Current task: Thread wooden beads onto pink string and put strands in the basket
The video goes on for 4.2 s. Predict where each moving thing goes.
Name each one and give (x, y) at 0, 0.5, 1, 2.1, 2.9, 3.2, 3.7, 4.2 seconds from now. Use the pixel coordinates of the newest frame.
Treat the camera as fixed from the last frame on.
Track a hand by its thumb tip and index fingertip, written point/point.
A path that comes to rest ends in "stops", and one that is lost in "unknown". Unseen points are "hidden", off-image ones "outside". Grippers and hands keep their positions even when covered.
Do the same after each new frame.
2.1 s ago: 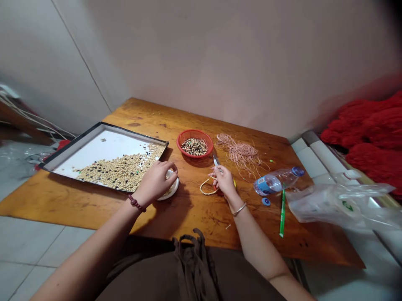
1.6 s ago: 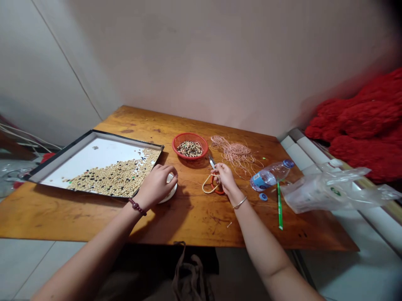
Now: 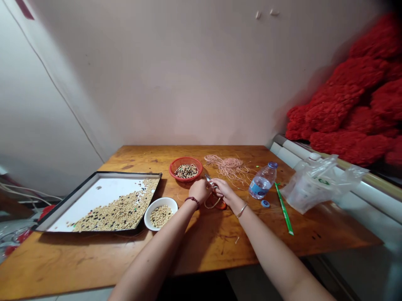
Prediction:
strand of wooden beads on string: (210, 207) (209, 208) (213, 205) (205, 213) (210, 213) (205, 210) (211, 193) (205, 202)
left hand: (213, 187)/(211, 189) (212, 187)/(209, 186) (214, 184)/(213, 185) (205, 234)/(208, 234) (197, 235)/(200, 237) (185, 228)/(188, 228) (152, 235)/(159, 230) (115, 226)/(120, 223)
right hand: (212, 181)/(210, 182) (210, 182)/(207, 184) (213, 179)/(210, 181) (205, 192)/(203, 191) (205, 180)/(206, 182) (222, 173)/(224, 172) (276, 168)/(280, 161) (341, 156)/(349, 151)

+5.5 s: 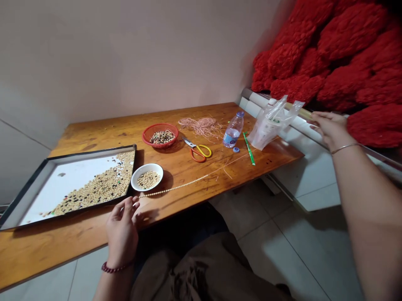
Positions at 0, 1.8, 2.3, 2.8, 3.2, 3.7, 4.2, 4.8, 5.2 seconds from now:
scissors with red and yellow handles: (197, 150) (197, 150) (197, 150) (212, 154) (230, 160) (246, 199) (240, 199) (228, 189) (225, 189)
strand of wooden beads on string: (177, 187) (177, 191) (178, 190) (176, 191) (176, 192) (174, 189) (156, 200) (164, 196) (161, 197)
left hand: (132, 198)/(133, 197) (148, 205)/(150, 203) (147, 207)/(149, 203) (146, 205)/(149, 203) (144, 204)/(146, 200) (159, 199)/(153, 201) (204, 175)/(203, 176) stops
right hand: (311, 118)/(312, 114) (209, 226)/(204, 224) (200, 176)/(204, 180) unknown

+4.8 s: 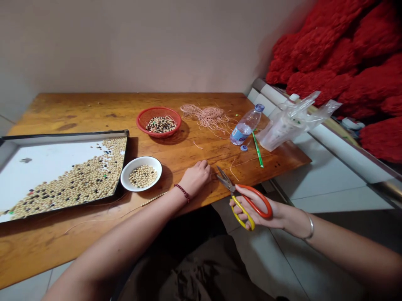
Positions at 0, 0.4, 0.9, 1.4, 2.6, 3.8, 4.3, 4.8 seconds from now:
strand of wooden beads on string: (160, 196) (157, 198) (152, 200) (164, 195) stops
left hand: (210, 173)/(207, 173) (211, 173)/(207, 175) (209, 169)/(208, 167) (216, 173)/(213, 175) (218, 177)/(215, 179) stops
right hand: (237, 187)/(235, 204) (229, 186)/(233, 203) (228, 190)/(234, 204) (229, 189)/(234, 206) (229, 185)/(232, 205) (230, 184)/(232, 206) (230, 186)/(231, 207) (231, 185)/(228, 209)

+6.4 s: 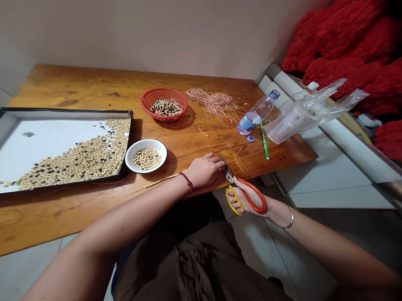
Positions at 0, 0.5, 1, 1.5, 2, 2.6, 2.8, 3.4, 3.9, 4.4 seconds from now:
scissors with red and yellow handles: (239, 187) (244, 187) (247, 197) (239, 191) stops
right hand: (232, 176)/(234, 196) (241, 175)/(238, 195) (241, 186)/(237, 204) (234, 179)/(229, 198) (234, 178)/(232, 198) (234, 178)/(230, 197) (234, 178)/(230, 197) (232, 183)/(230, 199) stops

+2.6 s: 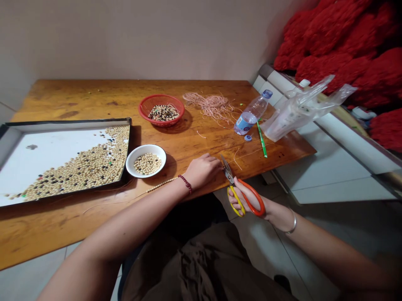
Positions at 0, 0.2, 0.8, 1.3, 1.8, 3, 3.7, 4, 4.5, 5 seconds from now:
right hand: (233, 178)/(231, 196) (234, 178)/(231, 197) (231, 182)/(231, 199) (233, 181)/(231, 198) (232, 183)/(228, 199) (230, 182)/(229, 199) (234, 179)/(228, 197) (232, 183)/(226, 197) (232, 184)/(223, 197) (233, 182)/(227, 197)

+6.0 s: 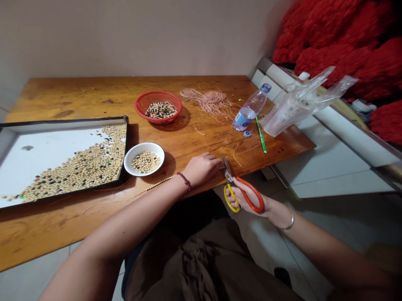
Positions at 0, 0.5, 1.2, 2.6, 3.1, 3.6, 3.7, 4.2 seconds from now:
right hand: (231, 178)/(230, 193) (233, 177)/(229, 195) (231, 179)/(230, 197) (237, 179)/(230, 199) (234, 185)/(235, 201) (234, 185)/(237, 201) stops

